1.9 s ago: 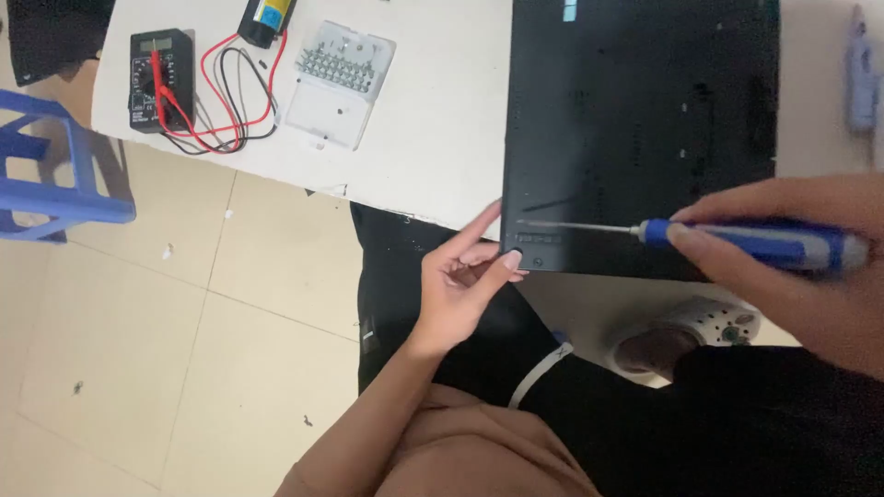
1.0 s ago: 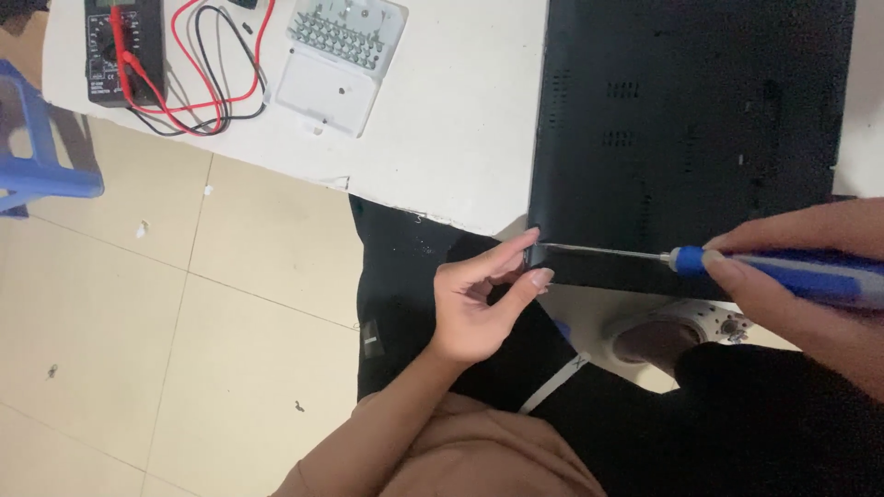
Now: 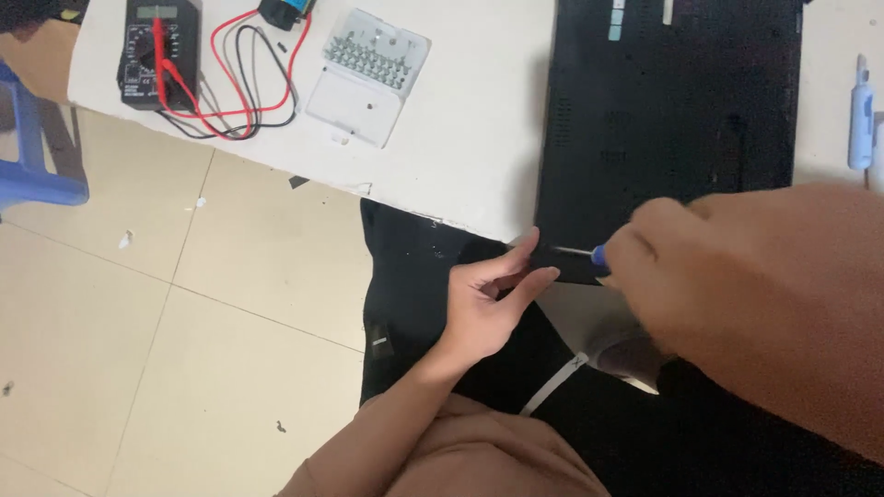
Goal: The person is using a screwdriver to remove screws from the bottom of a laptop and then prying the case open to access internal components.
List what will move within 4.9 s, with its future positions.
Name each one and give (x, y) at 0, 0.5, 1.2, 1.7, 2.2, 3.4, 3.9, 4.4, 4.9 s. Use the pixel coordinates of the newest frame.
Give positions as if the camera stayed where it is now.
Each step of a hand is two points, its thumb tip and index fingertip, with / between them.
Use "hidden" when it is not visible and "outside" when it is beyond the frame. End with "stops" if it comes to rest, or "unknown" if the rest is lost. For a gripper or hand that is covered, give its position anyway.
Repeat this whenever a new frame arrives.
blue-handled screwdriver: (602, 255) (614, 249) (607, 248) (649, 243) (621, 242) (608, 255) (591, 250) (606, 260) (641, 263)
black laptop: (670, 127) (654, 123) (641, 130) (635, 117) (640, 120) (661, 116) (664, 114) (659, 112) (664, 119)
right hand: (617, 366)/(655, 279) (623, 381)/(629, 244) (629, 251)/(644, 242) (651, 274)/(675, 240) (602, 254)/(697, 275) (588, 276)/(671, 275) (574, 272)/(684, 303) (593, 301)/(667, 299) (638, 256)/(726, 355)

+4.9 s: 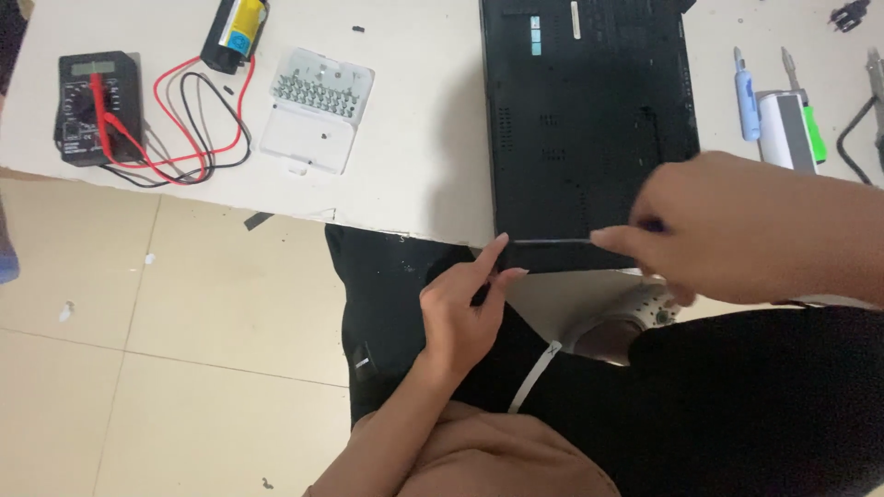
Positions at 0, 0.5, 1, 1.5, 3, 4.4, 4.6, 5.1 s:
blue-handled screwdriver: (594, 242) (675, 205) (571, 216) (537, 217) (537, 217) (542, 222) stops
black laptop: (591, 117) (604, 119) (607, 112) (575, 119) (560, 125) stops
left hand: (512, 270)/(501, 238) (529, 266)/(514, 241) (526, 268)/(515, 237) (488, 249)/(459, 221) (298, 116)/(298, 121) (274, 118)/(270, 110) (275, 108)/(272, 104) (282, 104)/(280, 100)
right hand: (591, 236)/(677, 308) (675, 207)/(694, 254) (557, 275)/(586, 204) (530, 266)/(535, 162) (520, 263)/(531, 158) (516, 258)/(543, 212) (513, 254)/(546, 219) (514, 260)/(548, 219)

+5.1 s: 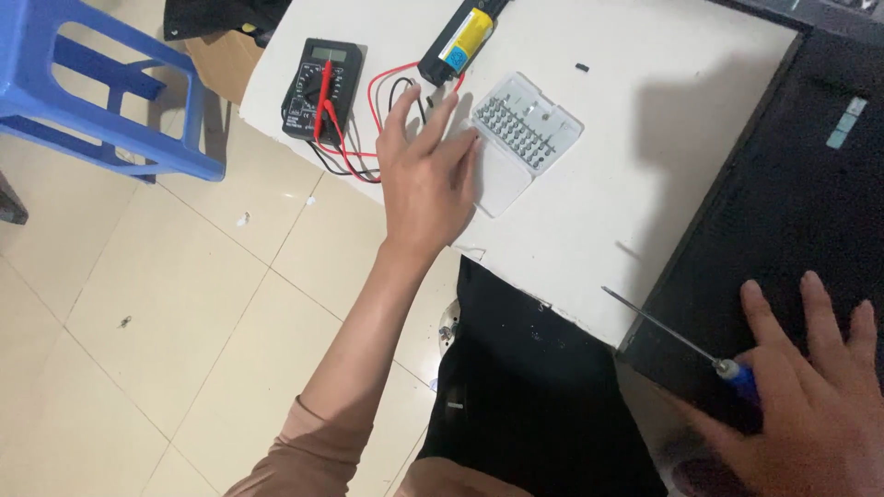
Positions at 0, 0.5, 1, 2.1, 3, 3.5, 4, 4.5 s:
blue-handled screwdriver: (727, 369) (720, 373) (721, 396) (698, 368) (705, 364) (706, 354) outside outside
black laptop: (801, 246) (801, 246) (801, 246) (801, 246) (801, 246) (797, 227) (809, 259) (874, 317)
clear plastic screwdriver bit case: (514, 142) (513, 137) (513, 132) (591, 189) (575, 191) stops
left hand: (476, 139)/(475, 132) (481, 135)/(480, 142) (463, 112)/(473, 110) (608, 135)/(622, 140) (485, 145)/(493, 151) (486, 148)/(504, 150) (543, 271)/(540, 262) (652, 352)/(653, 349)
right hand: (666, 389)/(735, 364) (673, 402)/(729, 377) (731, 404)/(739, 392) (649, 381)/(721, 374) (652, 376)/(721, 359) (644, 379)/(722, 364) outside outside

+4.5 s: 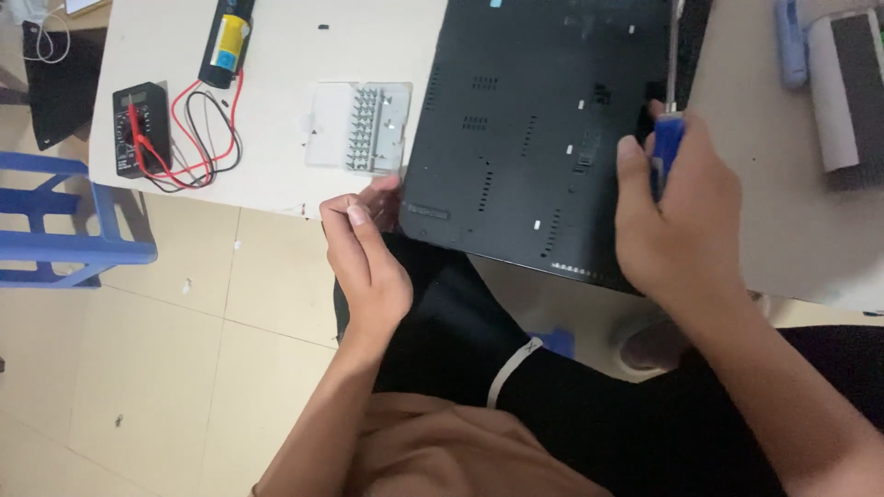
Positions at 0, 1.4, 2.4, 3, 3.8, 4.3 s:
blue-handled screwdriver: (670, 121) (643, 116) (638, 119) stops
black laptop: (552, 124) (571, 110) stops
left hand: (355, 210)/(374, 211) (486, 145)/(489, 147) (496, 170)/(497, 154) (499, 175)/(493, 159) (493, 167)/(491, 157) (496, 153)/(491, 155)
right hand: (630, 139)/(649, 112) (605, 143)/(663, 77) (599, 147)/(656, 81) stops

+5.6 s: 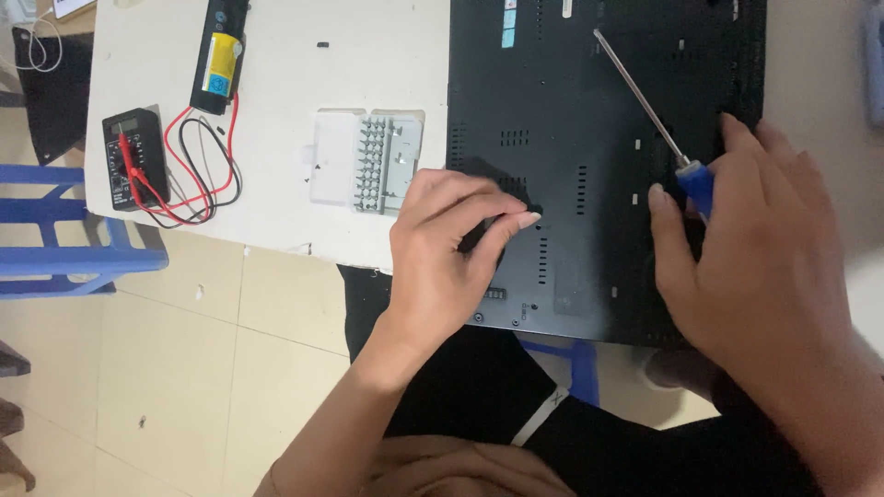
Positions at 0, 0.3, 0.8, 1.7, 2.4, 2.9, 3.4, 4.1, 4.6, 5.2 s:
blue-handled screwdriver: (687, 168) (687, 168) (689, 167) (688, 171) (687, 172) (775, 139) (767, 130) (645, 215) (654, 204) (635, 206)
left hand: (531, 211)/(528, 208) (532, 216)/(528, 205) (528, 255)/(503, 201) (551, 275)/(525, 241) (547, 275)/(521, 236) (542, 274)/(523, 234) (501, 293)/(423, 225) (487, 284)/(442, 209) (497, 285)/(453, 213) (498, 286)/(453, 214)
right hand: (652, 201)/(717, 129) (655, 199)/(711, 140) (652, 200)/(718, 133) (656, 207)/(710, 152) (654, 207)/(713, 142) (761, 183)/(785, 163) (786, 174)/(792, 136) (695, 199)/(703, 160) (667, 186)/(694, 136) (635, 192)/(675, 135)

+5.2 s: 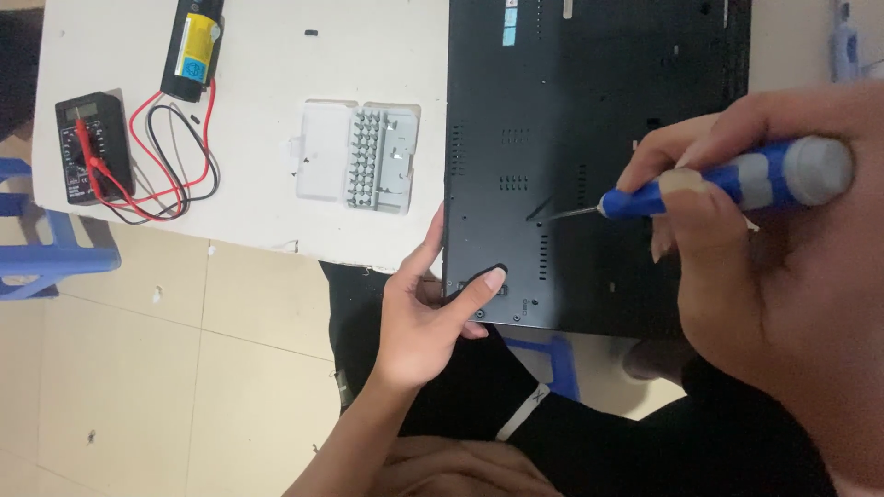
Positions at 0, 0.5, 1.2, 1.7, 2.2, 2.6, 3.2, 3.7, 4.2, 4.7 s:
blue-handled screwdriver: (649, 199) (647, 199) (609, 201) (550, 189) (582, 187) (542, 193) (562, 200) (586, 186) (595, 191) (602, 180)
black laptop: (597, 146) (593, 147) (597, 141) (588, 124) (585, 134) stops
left hand: (496, 281)/(446, 209) (495, 278)/(443, 207) (496, 279)/(446, 209) (481, 292)/(431, 219) (549, 354)/(517, 232) (549, 337)/(520, 227) (552, 334)/(523, 224) (556, 337)/(516, 228) (534, 320)/(521, 225) (529, 319)/(524, 227)
right hand: (652, 185)/(688, 131) (655, 184)/(690, 130) (528, 212)/(608, 174) (550, 212)/(624, 164) (578, 212)/(610, 167) (522, 197)/(572, 173) (551, 230)/(528, 185) (549, 204)/(584, 176) (552, 197)/(672, 194) (563, 187)/(707, 190)

